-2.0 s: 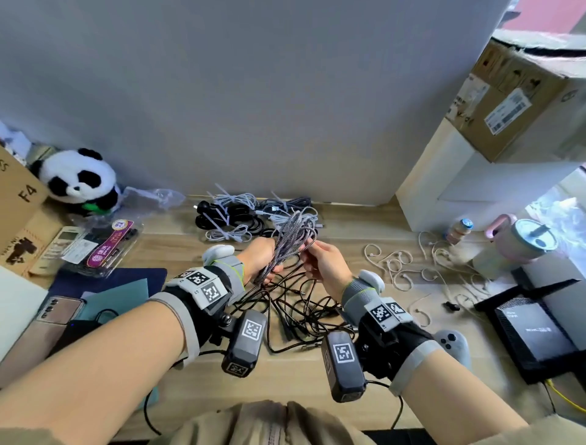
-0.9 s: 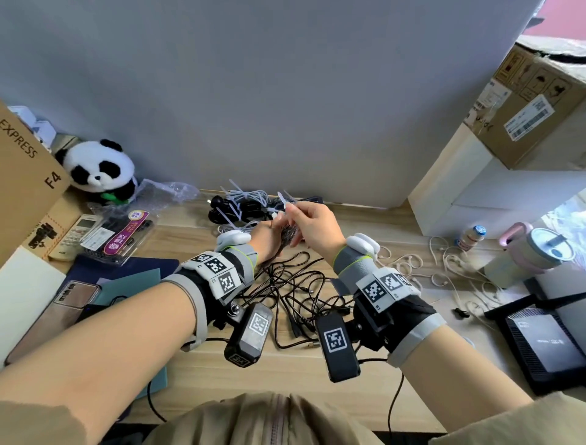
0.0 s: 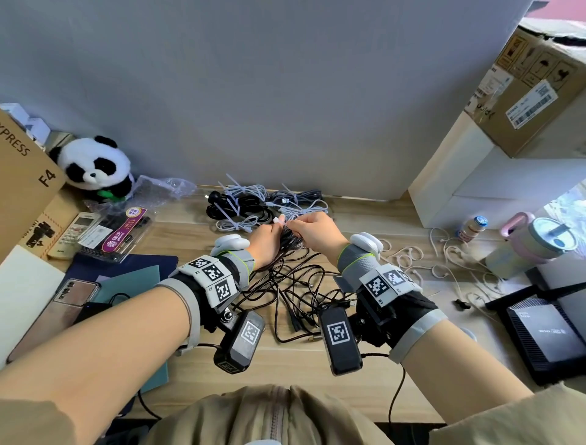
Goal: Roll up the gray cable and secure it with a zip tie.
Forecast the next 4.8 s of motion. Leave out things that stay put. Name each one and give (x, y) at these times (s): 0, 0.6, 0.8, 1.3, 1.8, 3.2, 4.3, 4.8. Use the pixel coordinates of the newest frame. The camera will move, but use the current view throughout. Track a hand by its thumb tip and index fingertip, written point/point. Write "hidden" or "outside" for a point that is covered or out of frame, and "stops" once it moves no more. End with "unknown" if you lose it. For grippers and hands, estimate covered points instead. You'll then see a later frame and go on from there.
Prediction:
gray braided cable: (287, 241) (289, 249) (299, 265) (299, 273) (288, 281) (283, 259) (287, 241) (288, 238)
white zip tie: (279, 220) (283, 226) (299, 248) (302, 256) (296, 258) (301, 233) (289, 244) (289, 240)
left hand: (282, 214)/(282, 243) (283, 227)/(282, 241) (291, 241)/(288, 251) (298, 256)/(292, 268) (304, 268)/(297, 276) (293, 266)/(282, 270) (293, 246)/(281, 236) (289, 250)/(286, 235)
right hand: (289, 222)/(299, 234) (281, 221)/(289, 238) (281, 229)/(288, 234) (291, 235)/(301, 239) (288, 255)/(297, 259) (295, 229)/(306, 242) (296, 240)/(297, 247) (298, 236)/(300, 243)

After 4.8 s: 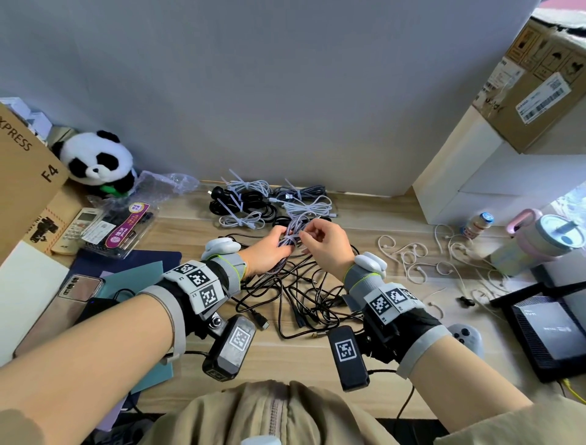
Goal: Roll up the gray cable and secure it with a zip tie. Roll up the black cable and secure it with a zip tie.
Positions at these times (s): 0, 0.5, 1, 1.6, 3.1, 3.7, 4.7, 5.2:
gray braided cable: (292, 234) (288, 234) (281, 235) (283, 250) (236, 215) (235, 228) stops
white zip tie: (293, 237) (284, 240) (278, 241) (285, 246) (232, 214) (231, 219) (231, 219) hidden
black cable: hidden hidden hidden hidden hidden (268, 275) (275, 244) (285, 205)
left hand: (293, 246)/(289, 231) (292, 254)/(288, 231) (286, 257)/(277, 238) (281, 242)/(273, 250) (217, 213)/(216, 218) (220, 233)/(223, 234) (244, 213)/(260, 244) (286, 224)/(284, 216)
right hand: (302, 232)/(304, 239) (288, 234)/(293, 245) (284, 230)/(293, 240) (292, 233)/(299, 230) (269, 238)/(268, 231) (262, 259)/(257, 263) (282, 199)/(282, 205) (313, 167)/(306, 174)

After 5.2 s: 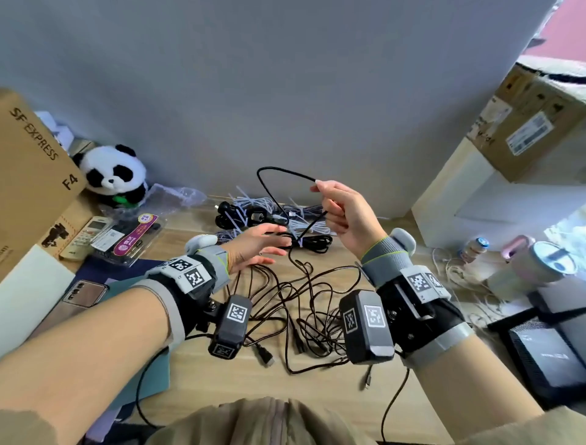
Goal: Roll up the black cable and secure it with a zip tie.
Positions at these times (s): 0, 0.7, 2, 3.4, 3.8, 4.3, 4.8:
black cable: (291, 220) (290, 227) (282, 214) (259, 199) (271, 209) (285, 217) (290, 225)
left hand: (291, 238)/(289, 231) (286, 248)/(282, 248) (283, 208)/(288, 224) (269, 200)/(265, 218) (288, 221)/(278, 225) (304, 238)/(300, 240) (304, 241)/(303, 251)
right hand: (319, 186)/(312, 192) (324, 208)/(322, 216) (302, 268)/(309, 274) (299, 253)/(307, 266) (307, 227)/(305, 240) (305, 203)/(302, 212) (310, 204)/(308, 206)

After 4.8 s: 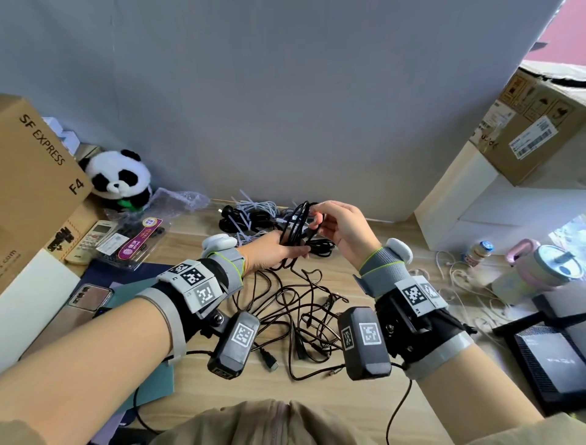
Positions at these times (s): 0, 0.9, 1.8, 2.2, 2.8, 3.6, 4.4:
black cable: (295, 229) (267, 217) (291, 212) (260, 200) (263, 217) (300, 237) (273, 221)
left hand: (308, 246)/(308, 255) (282, 223)/(277, 237) (308, 231)/(304, 231) (278, 207)/(274, 214) (280, 229)/(272, 234) (313, 256)/(313, 240) (289, 231)/(291, 241)
right hand: (315, 209)/(312, 211) (323, 254)/(327, 257) (321, 216)/(303, 222) (305, 259)/(302, 271) (334, 242)/(331, 243) (321, 229)/(315, 237) (299, 284)/(303, 292)

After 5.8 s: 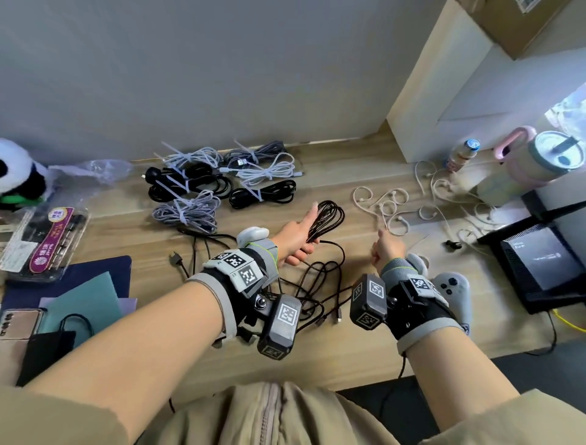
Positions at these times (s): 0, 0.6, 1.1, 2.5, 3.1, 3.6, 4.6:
black cable: (322, 222) (326, 207) (322, 209) (262, 233) (258, 213) (227, 200) (248, 232)
white zip tie: (382, 217) (379, 211) (314, 226) (287, 233) (271, 227) (246, 232) (244, 203)
left hand: (319, 200)/(316, 239) (315, 194)/(322, 226) (310, 199)/(316, 214) (255, 223)/(255, 245) (239, 213)/(252, 209) (208, 212)/(221, 204) (237, 224)/(253, 216)
right hand: (378, 229)/(377, 236) (377, 225)/(375, 228) (315, 228)/(319, 231) (290, 221)/(280, 229) (266, 223)/(265, 229) (259, 218)/(260, 239) (253, 206)/(245, 219)

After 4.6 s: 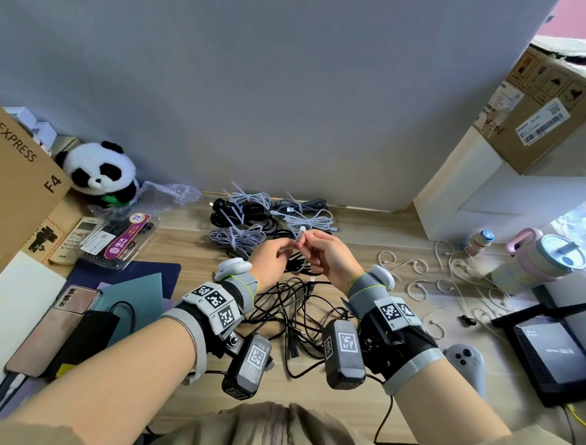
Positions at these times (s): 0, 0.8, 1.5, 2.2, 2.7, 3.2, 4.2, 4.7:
black cable: (295, 260) (298, 276) (283, 276) (270, 269) (304, 256) (290, 285) (278, 263) (284, 263)
white zip tie: (300, 234) (296, 262) (284, 256) (281, 235) (316, 230) (296, 245) (294, 239) (291, 257)
left hand: (289, 251)/(302, 248) (288, 258)/(293, 270) (285, 257)/(286, 270) (279, 262)/(281, 259) (291, 229)/(289, 239) (305, 273)/(303, 280) (292, 270)/(292, 266) (298, 271)/(294, 274)
right hand: (307, 237)/(302, 245) (290, 245)/(297, 249) (288, 226)/(299, 234) (268, 247)/(282, 253) (307, 218)/(321, 232) (287, 247)/(302, 250) (299, 246)/(307, 252) (298, 252)/(304, 257)

